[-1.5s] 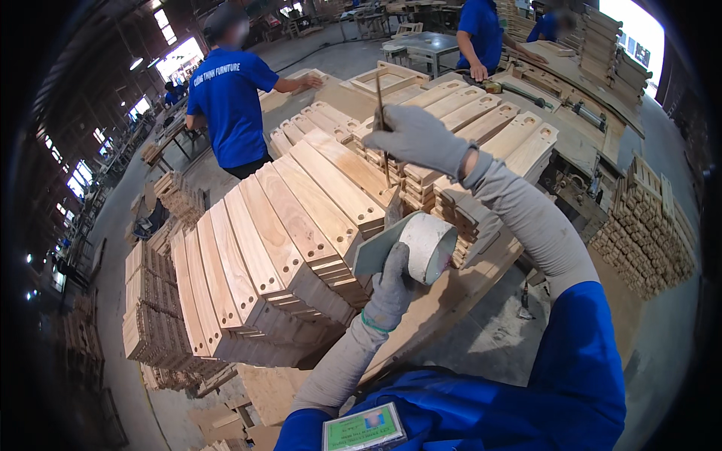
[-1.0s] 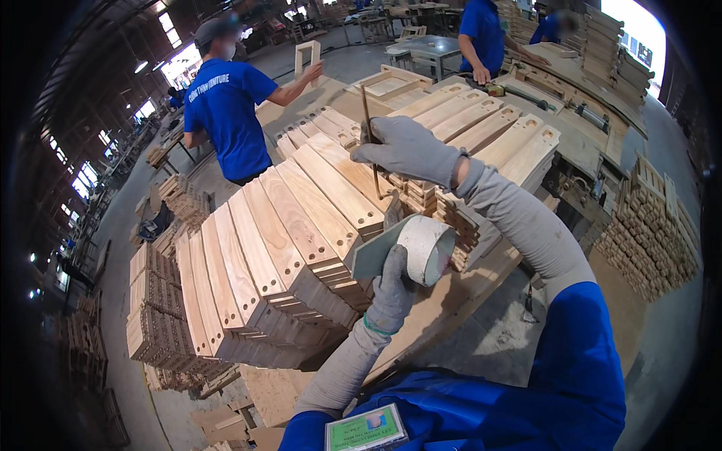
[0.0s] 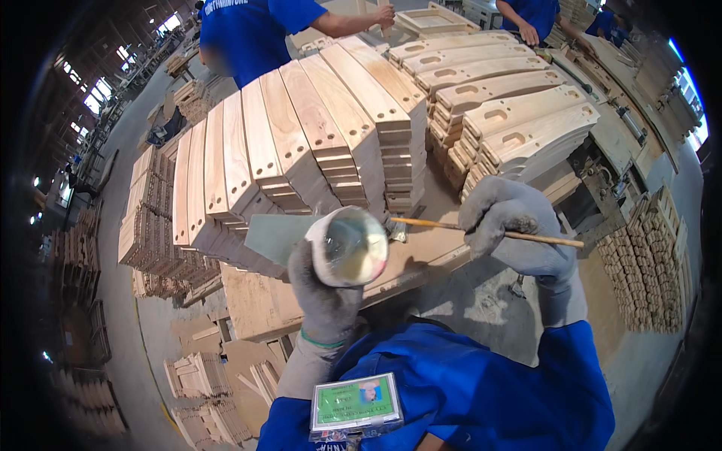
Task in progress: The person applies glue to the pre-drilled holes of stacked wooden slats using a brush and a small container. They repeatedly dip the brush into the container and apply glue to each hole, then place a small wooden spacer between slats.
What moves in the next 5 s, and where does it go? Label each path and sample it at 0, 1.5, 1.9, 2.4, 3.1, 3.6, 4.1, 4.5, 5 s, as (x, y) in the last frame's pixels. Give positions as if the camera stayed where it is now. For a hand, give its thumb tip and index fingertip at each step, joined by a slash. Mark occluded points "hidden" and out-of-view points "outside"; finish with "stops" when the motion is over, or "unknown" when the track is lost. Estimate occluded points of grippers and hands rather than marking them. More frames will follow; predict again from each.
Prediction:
white glue cup: (347, 247) (203, 317) (179, 326) (157, 313) (164, 300) stops
thin wooden glue brush: (485, 231) hidden hidden (165, 287) (170, 281) (174, 277) (175, 275) stops
flat gray-green scraper: (276, 237) (170, 331) (154, 337) (134, 317) (142, 299) (142, 300) (142, 299) stops
small whitish rag: (397, 230) hidden (348, 220) (200, 198) (193, 224) (192, 232) (200, 225) (205, 224) (221, 202)
left hand: (340, 255)/(324, 224) (179, 331)/(189, 303) (159, 337)/(166, 308) (146, 315)/(148, 292) (151, 301)/(161, 276) (157, 299)/(158, 279) (179, 293)/(156, 281) (163, 296)/(160, 278) (175, 289)/(159, 278)
right hand: (476, 237)/(479, 240) (429, 238)/(424, 229) (362, 208)/(360, 185) (191, 186)/(203, 176) (188, 231)/(193, 213) (189, 238)/(193, 223) (198, 226)/(210, 212) (203, 228)/(216, 215) (221, 203)/(233, 192)

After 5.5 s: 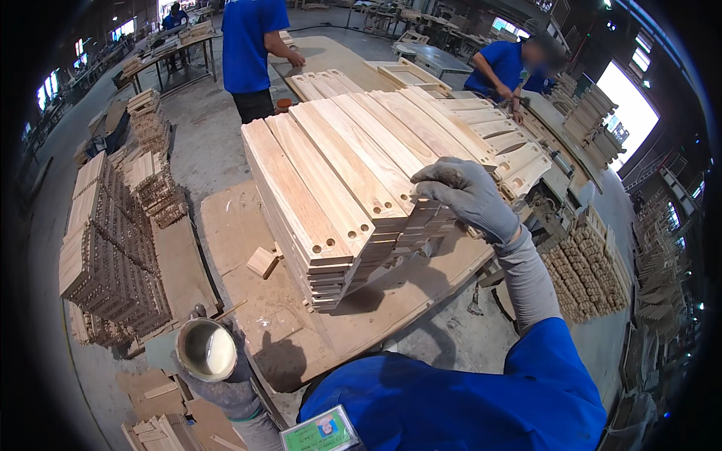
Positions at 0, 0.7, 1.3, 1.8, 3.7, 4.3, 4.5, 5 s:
white glue cup: (208, 350) (208, 347) (210, 342) (215, 339) (218, 336) (224, 339) (233, 346) (211, 349)
thin wooden glue brush: (230, 311) (230, 309) (237, 304) (244, 300) hidden hidden hidden hidden
flat gray-green scraper: (162, 351) (162, 347) (164, 342) (168, 338) (174, 340) (180, 348) (189, 357) (228, 372)
small whitish rag: (416, 189) (440, 176) (459, 164) (460, 169) hidden hidden hidden (431, 249)
left hand: (220, 335)/(192, 322) (210, 346)/(193, 320) (227, 333)/(197, 318) (241, 330)/(199, 313) (242, 322)/(202, 312) (248, 325)/(209, 314) (258, 333)/(212, 316) (225, 345)/(191, 317)
right hand: (424, 188)/(417, 186) (444, 176)/(438, 174) (460, 166)/(454, 164) (460, 167)/(454, 167) (491, 153)/(485, 154) (494, 147)/(492, 146) (497, 174)/(494, 172) (424, 263)/(423, 264)

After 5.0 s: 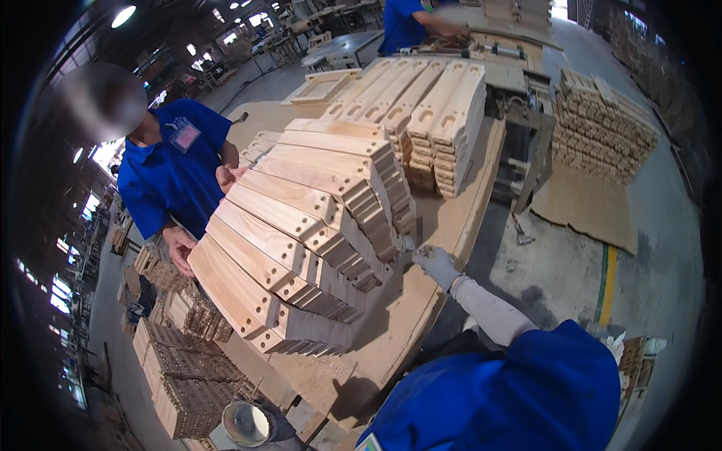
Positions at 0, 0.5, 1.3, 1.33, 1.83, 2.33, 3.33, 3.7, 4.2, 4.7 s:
white glue cup: (246, 423) (302, 421) (527, 187) (524, 178) (451, 92) (433, 75) (426, 81) (447, 120) (454, 251) (363, 362)
thin wooden glue brush: hidden hidden (541, 168) (537, 161) (508, 59) (465, 44) (464, 58) (470, 75) (496, 162) (440, 272)
flat gray-green scraper: (246, 434) (269, 435) (489, 162) (486, 155) (416, 88) (411, 79) (420, 93) (455, 142) (481, 325) (369, 435)
small whitish rag: (407, 245) (413, 264) (404, 265) stops
left hand: (247, 418)/(229, 408) (309, 411)/(281, 399) (489, 174)/(515, 165) (487, 166)/(514, 156) (438, 90)/(433, 88) (438, 85)/(421, 67) (424, 86)/(409, 82) (452, 131)/(429, 123) (474, 293)/(424, 274) (367, 413)/(329, 380)
right hand: (415, 257)/(416, 257) (426, 254)/(424, 247) (531, 157)/(512, 156) (532, 147)/(515, 147) (501, 65)/(497, 59) (460, 53)/(456, 50) (466, 65)/(463, 60) (472, 83)/(467, 77) (502, 175)/(496, 170) (448, 295)/(437, 288)

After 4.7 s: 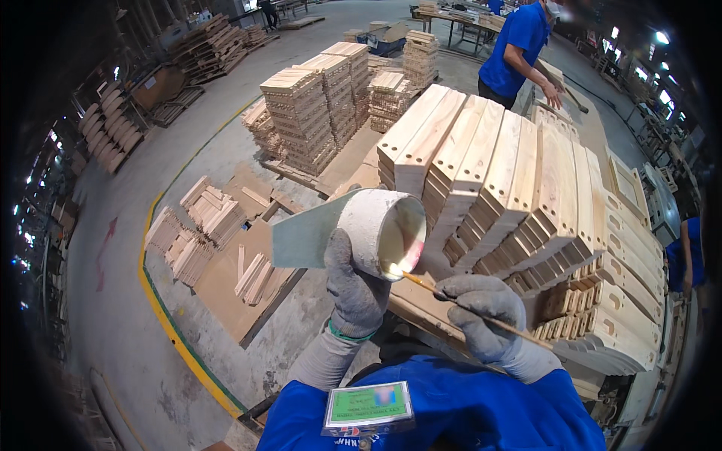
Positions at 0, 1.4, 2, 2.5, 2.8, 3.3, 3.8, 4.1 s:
white glue cup: (384, 233) (355, 139) (354, 138) (347, 140) (343, 134) (345, 127) (353, 131) (352, 128)
thin wooden glue brush: (474, 311) (438, 98) (419, 105) (413, 104) (378, 168) (459, 102) (461, 108) (452, 116)
flat gray-green scraper: (305, 237) (314, 119) (313, 117) (304, 121) (289, 128) (300, 113) (311, 111) (311, 108)
left hand: (330, 235)/(363, 203) (321, 125)/(355, 117) (322, 123)/(357, 117) (311, 123)/(348, 116) (302, 123)/(338, 113) (313, 114)/(343, 107) (324, 115)/(354, 111) (326, 113)/(353, 109)
right hand: (449, 320)/(458, 307) (409, 102)/(426, 113) (394, 114)/(413, 123) (398, 105)/(407, 104) (357, 172)/(361, 162) (434, 99)/(451, 114) (434, 111)/(454, 122) (432, 128)/(440, 137)

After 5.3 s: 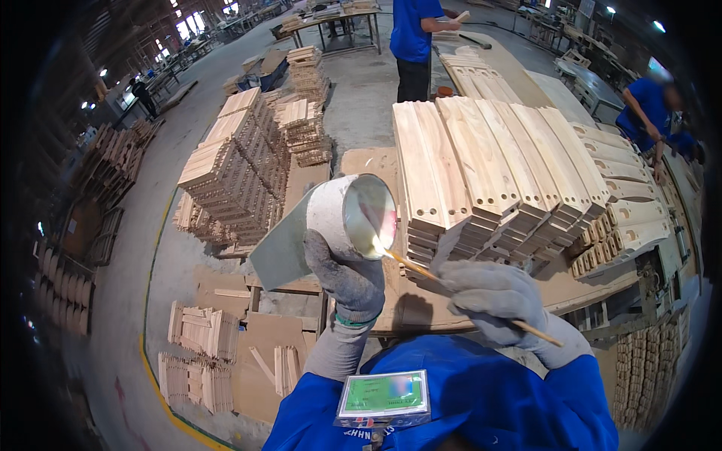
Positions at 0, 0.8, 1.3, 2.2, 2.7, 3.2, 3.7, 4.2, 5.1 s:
white glue cup: (353, 218) (350, 212) (358, 214) (357, 209) (404, 217) (357, 199) (357, 203) (358, 203) (474, 193)
thin wooden glue brush: (468, 295) (519, 135) (516, 135) (516, 139) (512, 273) (546, 128) (523, 139) (532, 139) (591, 194)
flat gray-green scraper: (281, 250) (284, 219) (295, 214) (285, 210) (316, 229) (294, 210) (301, 206) (302, 205) (405, 168)
left hand: (303, 236)/(320, 193) (306, 215)/(327, 186) (316, 210)/(341, 184) (311, 211)/(333, 182) (343, 222)/(371, 181) (336, 202)/(339, 174) (349, 203)/(343, 178) (351, 204)/(342, 177) (490, 218)/(458, 165)
right hand: (460, 300)/(458, 295) (504, 137)/(510, 149) (499, 144)/(508, 151) (503, 146)/(505, 153) (495, 288)/(500, 275) (536, 120)/(531, 135) (515, 142)/(523, 145) (522, 145)/(530, 149) (595, 181)/(586, 177)

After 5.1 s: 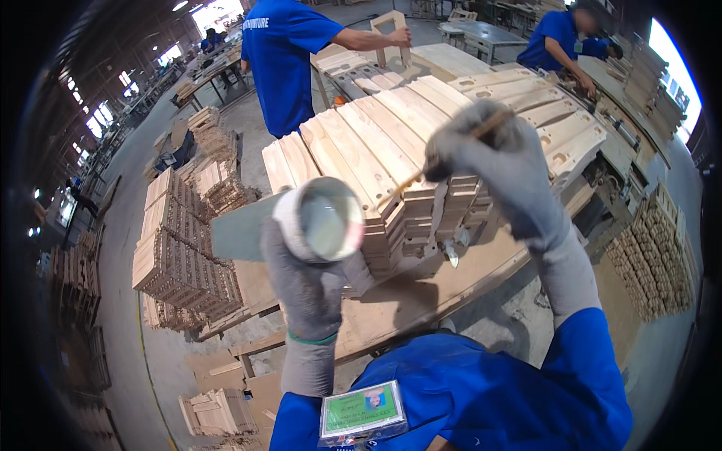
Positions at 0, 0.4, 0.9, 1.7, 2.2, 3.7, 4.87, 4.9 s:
white glue cup: (319, 220) (375, 188) (381, 194) (305, 228) (302, 230) (343, 200) (324, 209) (325, 210)
thin wooden glue brush: (444, 159) (495, 256) (494, 243) (400, 125) (409, 122) (453, 118) (427, 113) (424, 118)
flat gray-green scraper: (243, 231) (302, 223) (304, 225) (235, 264) (231, 265) (275, 227) (255, 235) (254, 236)
left hand: (347, 236)/(294, 202) (332, 208)/(339, 169) (385, 210)/(343, 182) (267, 243)/(267, 212) (280, 240)/(267, 214) (305, 209)/(315, 176) (306, 218)/(296, 188) (310, 218)/(295, 188)
right hand: (438, 144)/(434, 143) (480, 256)/(474, 251) (479, 253)/(479, 248) (390, 137)/(407, 136) (395, 134)/(414, 129) (455, 99)/(452, 112) (427, 127)/(421, 123) (424, 129)/(418, 125)

